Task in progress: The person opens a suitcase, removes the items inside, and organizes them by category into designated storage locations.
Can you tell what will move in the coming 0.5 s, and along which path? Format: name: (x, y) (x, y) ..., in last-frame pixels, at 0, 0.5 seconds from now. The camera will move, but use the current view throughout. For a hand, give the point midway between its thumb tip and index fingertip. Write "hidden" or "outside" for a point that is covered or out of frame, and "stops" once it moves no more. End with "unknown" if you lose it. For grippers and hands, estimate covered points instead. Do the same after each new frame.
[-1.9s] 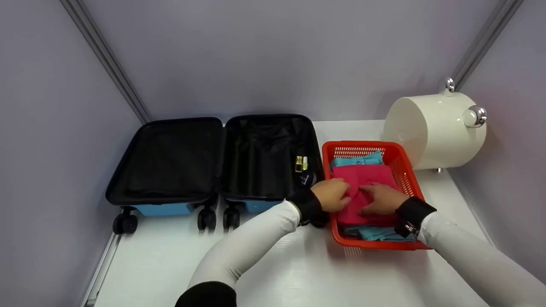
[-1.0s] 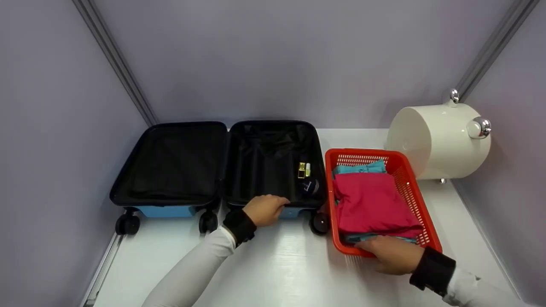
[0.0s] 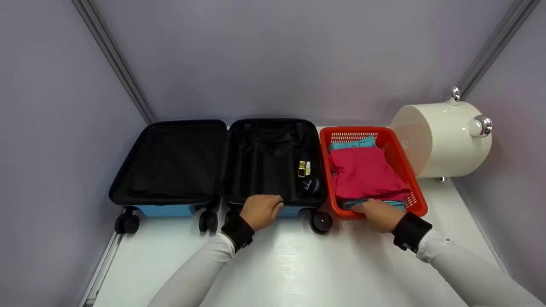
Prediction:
pink folded garment: (367, 174) (362, 158)
red plastic basket: (371, 171) (365, 157)
right hand: (355, 216) (351, 194)

